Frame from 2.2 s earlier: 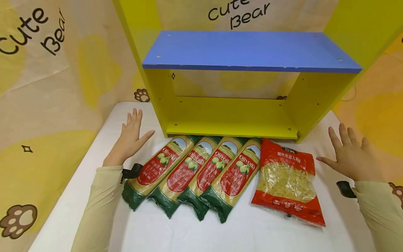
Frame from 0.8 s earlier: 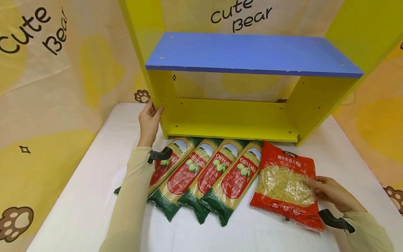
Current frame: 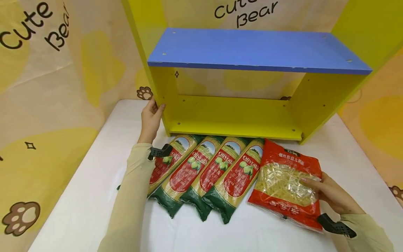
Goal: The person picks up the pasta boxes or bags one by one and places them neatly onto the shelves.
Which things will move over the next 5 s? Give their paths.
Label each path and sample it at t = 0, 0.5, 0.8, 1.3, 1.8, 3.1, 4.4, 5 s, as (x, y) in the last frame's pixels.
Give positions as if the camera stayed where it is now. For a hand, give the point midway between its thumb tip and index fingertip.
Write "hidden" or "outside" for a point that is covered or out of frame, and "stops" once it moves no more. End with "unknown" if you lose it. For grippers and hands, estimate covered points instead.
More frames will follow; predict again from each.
red bag of fusilli pasta: (287, 185) (291, 182) (292, 180) (296, 172) (302, 156) (273, 76) (209, 42) (190, 39)
right hand: (302, 174) (304, 169) (306, 164) (309, 155) (320, 138) (298, 38) (225, 27) (210, 23)

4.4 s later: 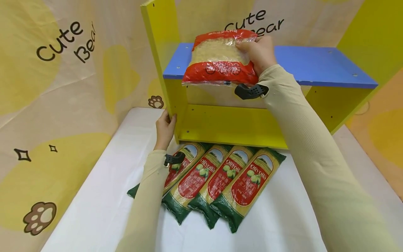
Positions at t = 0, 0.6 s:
red bag of fusilli pasta: (220, 56) (203, 53)
right hand: (235, 43) (221, 39)

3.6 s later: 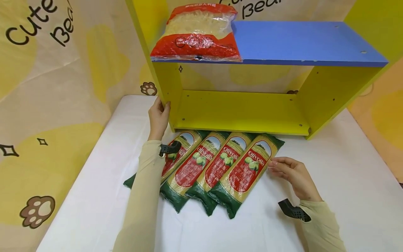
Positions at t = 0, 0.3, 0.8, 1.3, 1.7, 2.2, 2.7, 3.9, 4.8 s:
green Olivoilà spaghetti pack: (246, 173) (246, 173) (246, 173) (246, 172) (245, 172) (248, 174) (248, 174) (252, 180) (264, 175)
right hand: (270, 162) (266, 170) (262, 170) (258, 167) (250, 168) (253, 165) (254, 166) (255, 172) (273, 165)

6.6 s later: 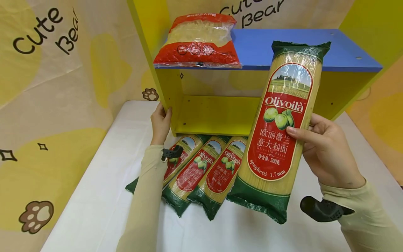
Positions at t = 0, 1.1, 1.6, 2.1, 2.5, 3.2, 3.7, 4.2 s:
green Olivoilà spaghetti pack: (281, 126) hidden (265, 52) (264, 53) (266, 54) (266, 56) stops

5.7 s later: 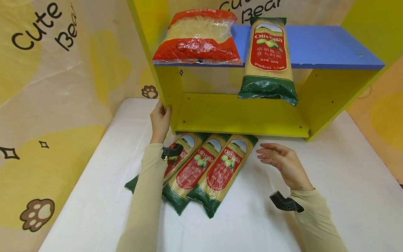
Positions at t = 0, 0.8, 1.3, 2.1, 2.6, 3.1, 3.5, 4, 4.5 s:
right hand: (260, 148) (247, 162) (243, 166) (241, 168) (239, 167) (236, 164) (231, 164) stops

